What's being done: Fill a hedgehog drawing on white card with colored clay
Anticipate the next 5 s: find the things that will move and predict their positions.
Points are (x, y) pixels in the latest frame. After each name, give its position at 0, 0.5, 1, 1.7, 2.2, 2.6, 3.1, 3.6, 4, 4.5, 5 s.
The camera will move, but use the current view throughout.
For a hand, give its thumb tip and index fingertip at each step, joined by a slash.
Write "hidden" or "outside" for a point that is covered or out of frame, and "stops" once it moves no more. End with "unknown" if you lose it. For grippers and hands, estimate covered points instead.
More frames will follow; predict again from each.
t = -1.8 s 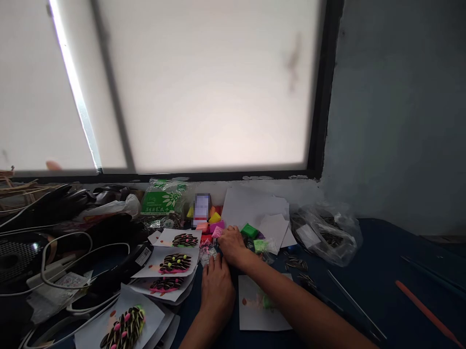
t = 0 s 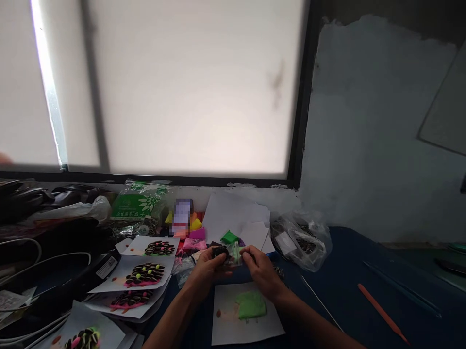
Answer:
small bag of black clay: (221, 253) (222, 259) (221, 259) (226, 259) (224, 256) (225, 257) (226, 257) (226, 258) (226, 259) (214, 257) (210, 258)
left hand: (232, 251)/(225, 250) (229, 249)/(227, 255) (232, 256)/(227, 257) (233, 251)/(231, 255) (232, 254)/(229, 254) (235, 262)/(229, 255) (237, 263)/(231, 260) (237, 262)/(233, 263) (237, 263)/(233, 262) (215, 260)/(217, 254) (225, 265)/(227, 270)
right hand: (242, 251)/(238, 261) (237, 251)/(237, 266) (233, 262)/(236, 265) (239, 263)/(237, 265) (241, 257)/(234, 262) (235, 263)/(235, 263) (236, 265)/(234, 264) (236, 265)/(234, 269) (237, 267)/(234, 269) (241, 254)/(237, 255) (240, 265)/(240, 271)

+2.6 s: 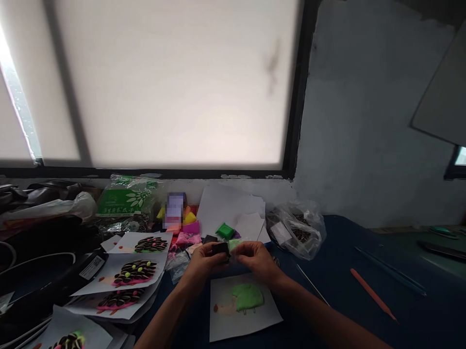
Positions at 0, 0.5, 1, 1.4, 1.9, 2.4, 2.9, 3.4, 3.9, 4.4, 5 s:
small bag of black clay: (221, 250) (222, 250) (222, 251) (222, 252) (210, 251) (205, 251) (201, 252) (198, 251) (195, 252) (219, 257) (220, 265)
left hand: (231, 254)/(226, 248) (233, 255)/(227, 252) (233, 255)/(230, 255) (233, 256)/(229, 255) (211, 253)/(213, 247) (221, 257)/(224, 263) (223, 278)/(226, 279) (199, 251)/(204, 237) (188, 250)/(196, 238) (229, 242)/(227, 243) (234, 252)/(225, 256)
right hand: (232, 256)/(231, 256) (233, 258)/(230, 257) (232, 258)/(230, 262) (233, 259)/(231, 261) (237, 247)/(233, 247) (236, 258)/(237, 263) (237, 273)/(241, 282) (233, 265)/(236, 274) (227, 253)/(230, 264) (236, 237)/(235, 241) (233, 248)/(233, 249)

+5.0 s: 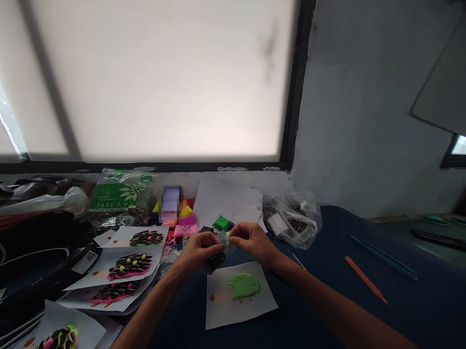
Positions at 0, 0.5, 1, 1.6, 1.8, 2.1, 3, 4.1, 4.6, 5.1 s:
left hand: (230, 243)/(221, 247) (226, 247)/(222, 241) (225, 242)/(221, 247) (227, 248)/(222, 238) (230, 247)/(224, 241) (229, 245)/(225, 244) (225, 257)/(225, 243) (226, 260)/(227, 244) (228, 258)/(225, 244) (229, 256)/(225, 243)
right hand: (229, 239)/(230, 241) (231, 237)/(233, 239) (228, 242)/(224, 244) (226, 245)/(222, 246) (225, 250)/(224, 251) (225, 245)/(227, 251) (229, 252)/(226, 255) (230, 250)/(231, 255) (228, 252)/(227, 258) (229, 253)/(226, 258)

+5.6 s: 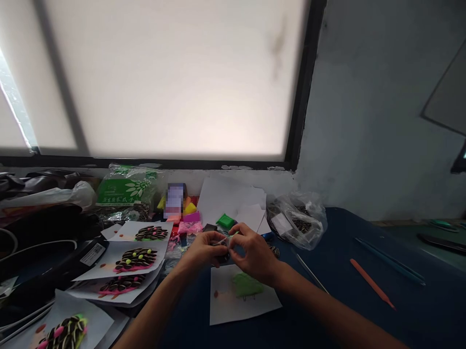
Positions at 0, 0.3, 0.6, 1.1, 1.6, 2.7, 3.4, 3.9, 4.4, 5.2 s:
small bag of black clay: (223, 252) (213, 251) (206, 251) (196, 250) (186, 250) stops
tiny piece of black clay: hidden (234, 231) (235, 243) (241, 256) (240, 253) (242, 243) (241, 244) (244, 247) (240, 252) (232, 284)
left hand: (233, 249)/(228, 243) (218, 244)/(218, 239) (205, 241)/(208, 238) (214, 247)/(221, 248) (247, 241)/(241, 261) (236, 233)/(227, 254) (240, 241)/(234, 254) (239, 237)/(234, 256) (246, 243)/(238, 264) (220, 266)/(225, 267)
right hand: (231, 251)/(229, 253) (234, 234)/(232, 234) (235, 244)/(234, 251) (239, 255)/(238, 263) (237, 253)/(245, 260) (244, 246)/(238, 247) (242, 247)/(238, 249) (243, 246)/(243, 255) (236, 251)/(237, 255) (237, 284)/(230, 287)

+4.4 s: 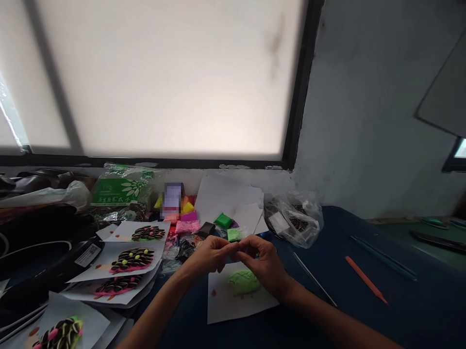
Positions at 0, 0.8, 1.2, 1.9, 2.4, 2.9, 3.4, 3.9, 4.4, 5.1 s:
tiny piece of black clay: (237, 251) (228, 282) (228, 282) (227, 282) (226, 283) hidden hidden hidden (222, 291) (222, 291)
left hand: (243, 242)/(235, 263) (218, 265)/(222, 266) (219, 265)/(222, 265) (218, 265)/(221, 264) (217, 265)/(221, 264) (217, 265)/(222, 264) (217, 264)/(222, 264) (217, 265)/(221, 264) (216, 266)/(223, 265) (209, 264)/(218, 269)
right hand: (233, 250)/(234, 254) (234, 283)/(227, 285) (234, 283)/(227, 284) (235, 282)/(225, 280) (234, 283)/(227, 286) (233, 284)/(227, 289) (238, 289)/(225, 292) (243, 288)/(229, 295) (254, 259)/(238, 252) (256, 261)/(248, 269)

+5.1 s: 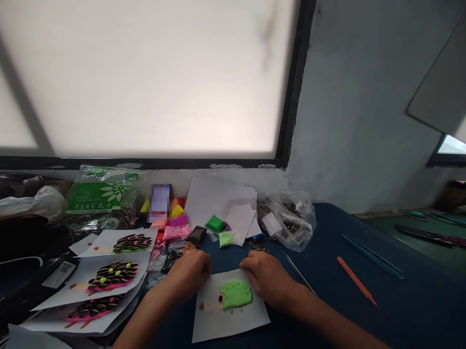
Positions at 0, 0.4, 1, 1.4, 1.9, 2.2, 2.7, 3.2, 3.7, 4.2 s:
white card with hedgehog drawing: (230, 303) (221, 314) (222, 314) (222, 315) stops
small clear bag of orange-brown clay: (189, 248) (189, 248) (189, 248) (194, 255) (192, 240) (195, 240) (204, 245) (207, 251) (204, 252) (205, 255)
left hand: (200, 273)/(209, 276) (202, 276)/(210, 281) (189, 245)/(197, 241) (188, 253)/(192, 238) (193, 233)/(195, 233) (199, 233)/(197, 235) (209, 239)/(205, 238) (211, 243)/(206, 238) (209, 246)/(206, 242) (216, 250)/(210, 245)
right hand: (248, 268)/(240, 276) (243, 277)/(234, 283) (247, 272)/(237, 277) (237, 272)/(233, 281) (225, 266)/(219, 274) (210, 246)/(209, 243) (212, 242)/(216, 249) (215, 242)/(215, 250) (209, 250)/(212, 253) (210, 255)/(212, 256)

